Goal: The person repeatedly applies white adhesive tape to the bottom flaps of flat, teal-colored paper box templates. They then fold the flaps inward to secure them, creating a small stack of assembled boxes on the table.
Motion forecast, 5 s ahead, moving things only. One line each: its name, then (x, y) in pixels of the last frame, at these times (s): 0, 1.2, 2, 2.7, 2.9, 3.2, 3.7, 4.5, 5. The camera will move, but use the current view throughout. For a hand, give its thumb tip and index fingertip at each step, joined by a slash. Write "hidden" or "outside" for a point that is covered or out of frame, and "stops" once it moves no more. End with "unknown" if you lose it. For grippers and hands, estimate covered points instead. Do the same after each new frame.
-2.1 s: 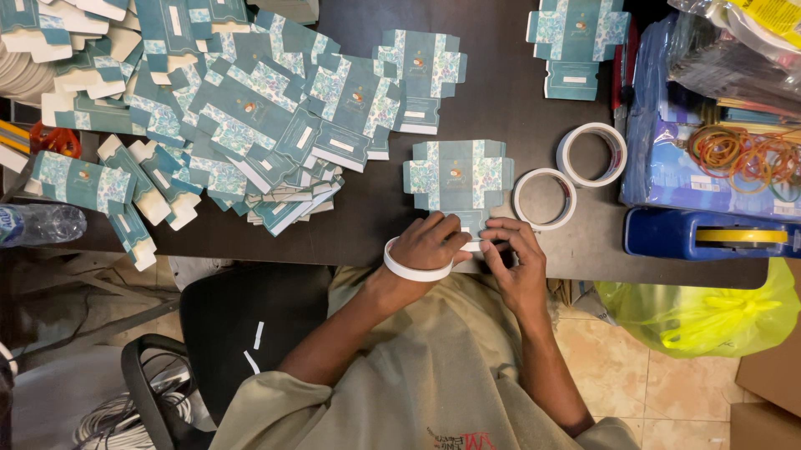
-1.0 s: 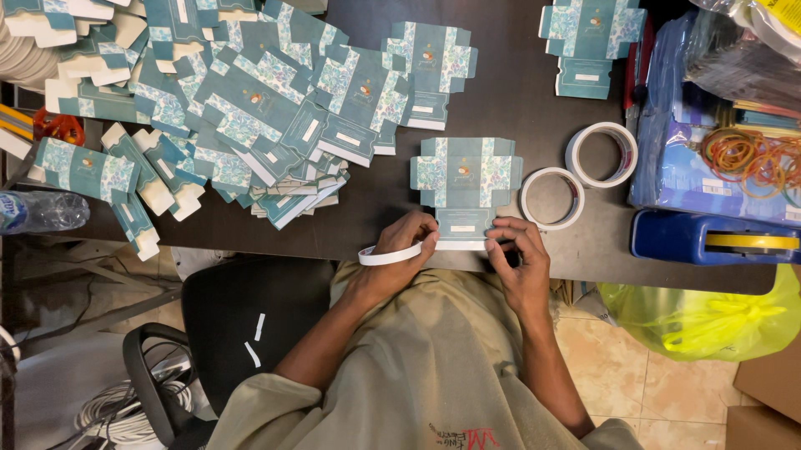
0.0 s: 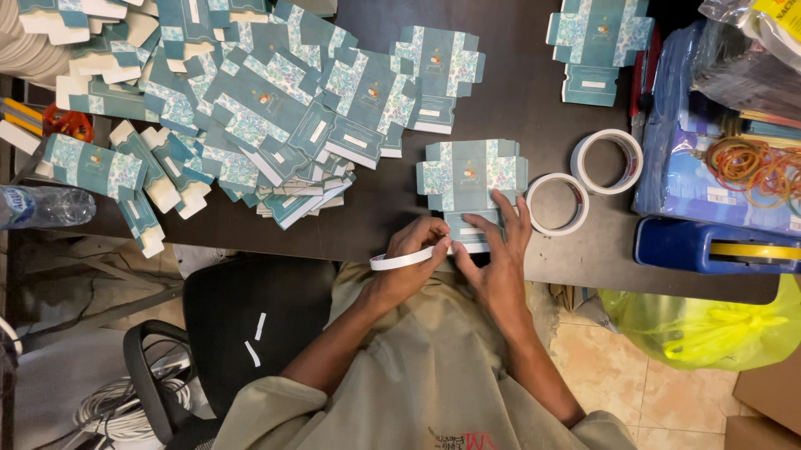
white tape roll: (402, 259) (409, 273) (381, 228) (382, 233) (337, 211) (273, 202) (402, 225) (377, 231) (381, 213)
teal paper box template: (472, 186) (477, 186) (479, 184) (498, 211) (447, 169) (333, 105) stops
teal paper box template: hidden hidden hidden (486, 210) (486, 210) (486, 210) (476, 192) stops
left hand: (446, 237)/(446, 231) (450, 260)/(455, 259) (424, 193)/(420, 155) (444, 206)/(436, 195) (390, 163)/(384, 153) (291, 132)/(267, 92) (451, 202)/(416, 155) (424, 220)/(427, 164) (424, 206)/(430, 167)
right hand: (454, 241)/(466, 218) (456, 239)/(477, 218) (467, 237)/(476, 217) (527, 252)/(565, 229) (535, 249)/(539, 225) (532, 238)/(537, 225) (532, 196)/(544, 165) (545, 219)/(555, 188) (445, 266)/(518, 217)

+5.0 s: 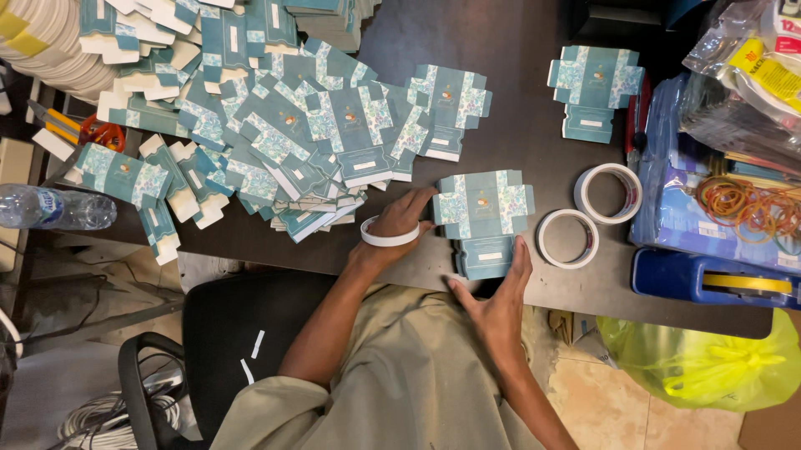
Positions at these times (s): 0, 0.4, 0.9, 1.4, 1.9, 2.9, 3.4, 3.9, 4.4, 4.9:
white tape roll: (389, 231) (388, 233) (384, 231) (382, 227) (382, 227) (422, 270) (414, 287) (407, 263) (435, 287) (435, 283)
left hand: (430, 226)/(437, 189) (433, 230)/(437, 187) (438, 234)/(439, 180) (433, 225)/(438, 184) (436, 227)/(439, 183) (442, 262)/(486, 232) (481, 286)/(470, 278) (471, 247)/(472, 238) (489, 281)/(485, 271) (493, 284)/(485, 273)
right hand: (450, 283)/(521, 237) (454, 281)/(521, 246) (537, 245)/(549, 212) (521, 232)/(533, 194) (521, 229)/(534, 193) (468, 274)/(464, 261) (498, 280)/(507, 265) (548, 262)/(542, 248) (519, 265)/(500, 254) (517, 262)/(500, 253)

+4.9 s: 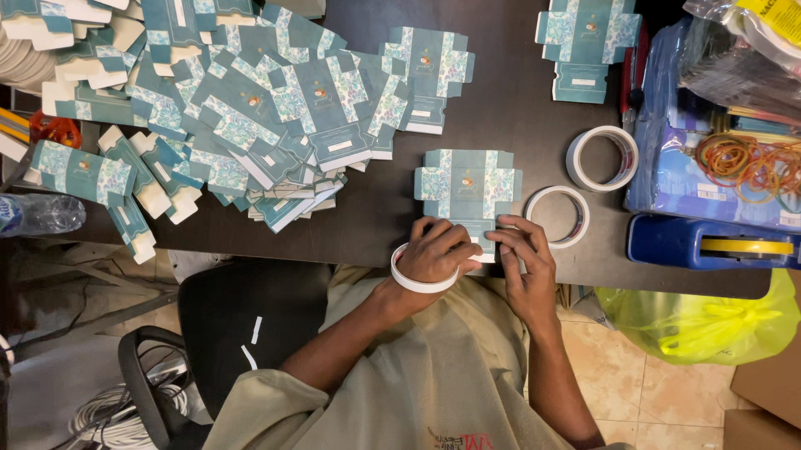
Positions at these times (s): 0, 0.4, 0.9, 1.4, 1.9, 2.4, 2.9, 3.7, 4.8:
white tape roll: (423, 269) (423, 268) (415, 260) (394, 258) (395, 259) (393, 264) (387, 275) (371, 286) (387, 239)
teal paper box template: (468, 193) (468, 191) (469, 192) (468, 195) (467, 197) (462, 198) (460, 195) (459, 195) (470, 129)
stack of teal box templates: (468, 195) (468, 195) (468, 195) (468, 195) (468, 195) (468, 195) (468, 195) (468, 195) (472, 133)
left hand: (483, 266)/(474, 255) (483, 263)/(471, 254) (472, 264)/(469, 246) (440, 248)/(455, 244) (440, 250)/(455, 245) (437, 254)/(451, 248) (427, 254)/(427, 264) (402, 283)/(411, 272) (424, 238)/(434, 193)
right hand: (507, 243)/(488, 234) (506, 243)/(489, 234) (493, 248)/(486, 232) (492, 250)/(485, 234) (491, 252)/(487, 235) (446, 253)/(450, 224) (435, 253)/(449, 224) (486, 254)/(509, 223) (464, 213)/(473, 164)

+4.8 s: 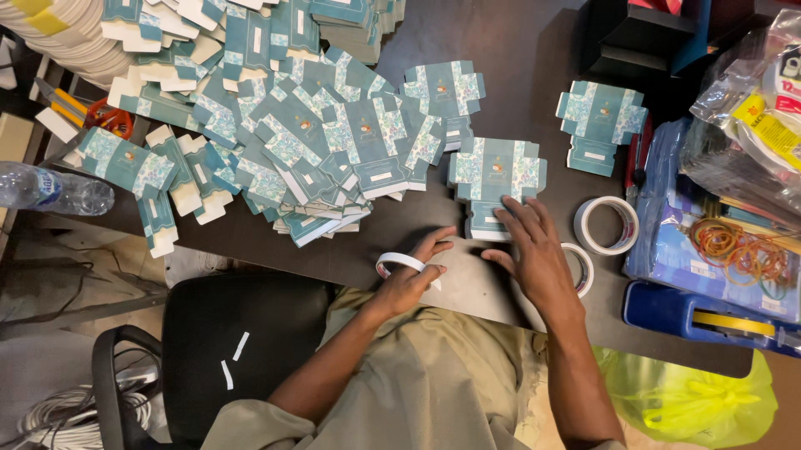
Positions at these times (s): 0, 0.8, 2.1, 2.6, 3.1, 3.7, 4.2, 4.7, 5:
white tape roll: (407, 266) (395, 284) (439, 270) (440, 251) (451, 246) (444, 272) (460, 267) (460, 267) (449, 264)
teal paper box template: (497, 179) (566, 178) (352, 141) stops
teal paper box template: hidden (493, 181) (493, 181) (493, 181) (496, 178) (491, 199) stops
stack of teal box templates: (496, 183) (492, 183) (492, 183) (492, 183) (498, 181) (495, 201) stops
left hand: (442, 270)/(455, 230) (435, 282)/(457, 262) (498, 273)/(496, 261) (493, 248)/(491, 240) (498, 236)/(495, 229) (498, 260)/(496, 247) (508, 259)/(501, 252) (506, 261)/(500, 253) (503, 261)/(497, 243)
right hand: (481, 253)/(495, 210) (628, 178)/(625, 179) (490, 268)/(488, 260) (530, 244)/(529, 233) (529, 236)/(525, 214) (536, 253)/(522, 234) (533, 253)/(521, 234) (525, 252)/(521, 236) (523, 252)/(522, 236)

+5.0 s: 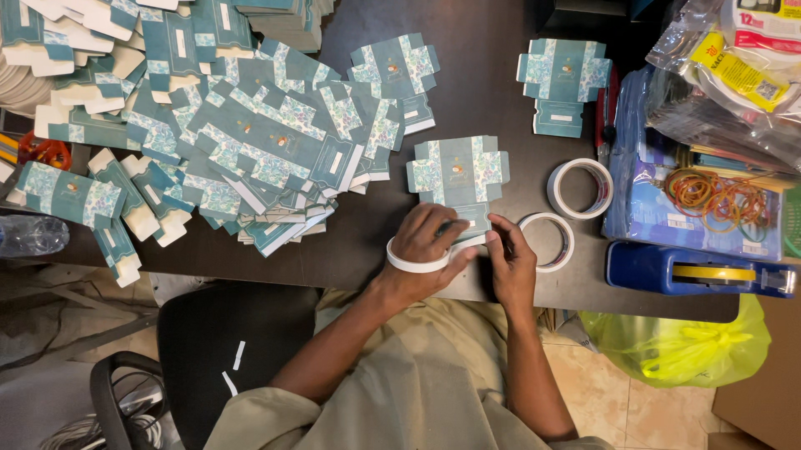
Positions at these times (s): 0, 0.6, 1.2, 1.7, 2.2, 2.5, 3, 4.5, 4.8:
white tape roll: (418, 255) (396, 250) (395, 252) (404, 243) (413, 231) (405, 237) (395, 245) (392, 252) (391, 267)
left hand: (471, 245)/(464, 226) (434, 230)/(449, 213) (434, 232)/(449, 219) (438, 236)/(446, 235) (447, 242)/(466, 228) (441, 240)/(460, 235) (433, 237)/(448, 236) (437, 241)/(447, 237) (433, 244)/(433, 246)
right hand: (494, 231)/(492, 214) (494, 231)/(493, 215) (494, 231)/(494, 215) (493, 232)/(493, 214) (494, 233)/(493, 216) (493, 232)/(491, 216) (492, 234)/(492, 217) (447, 245)/(457, 211) (442, 243)/(457, 211)

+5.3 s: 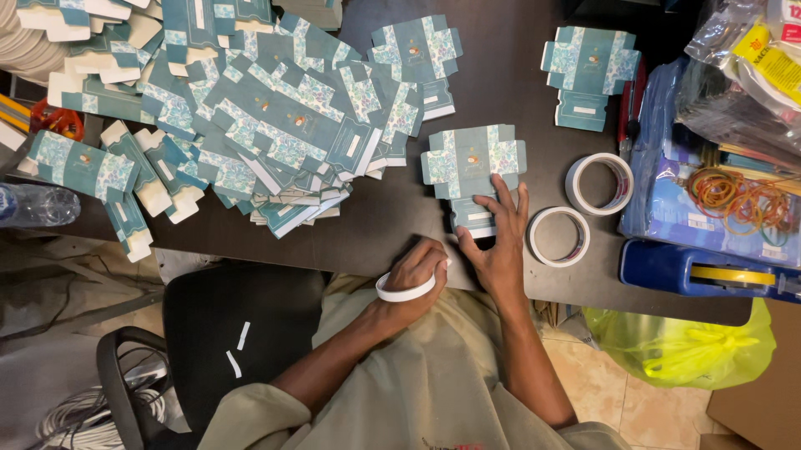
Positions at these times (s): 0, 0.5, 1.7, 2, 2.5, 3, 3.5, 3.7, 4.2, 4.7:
white tape roll: (405, 286) (378, 248) (355, 204) (325, 200) (252, 192) (268, 226) (419, 257) (420, 263) (407, 248) (431, 247)
teal paper box template: (474, 169) (473, 172) (455, 146) (423, 131) (342, 109) (282, 127) stops
teal paper box template: hidden hidden (453, 223) (453, 223) (512, 177) (482, 169) (479, 169) stops
left hand: (445, 260)/(446, 265) (409, 216)/(416, 212) (399, 161)/(391, 172) (372, 161)/(370, 178) (292, 135)/(292, 151) (279, 167)/(247, 132) (471, 248)/(477, 209) (477, 253)/(481, 246) (464, 227)/(461, 218) (481, 229)/(475, 221)
right hand: (457, 228)/(475, 199) (478, 224)/(474, 200) (535, 227)/(534, 205) (530, 234)/(524, 213) (528, 230)/(527, 240) (503, 228)/(532, 200) (476, 253)/(473, 231) (487, 246)/(492, 237) (525, 229)/(525, 214) (521, 224)/(504, 209)

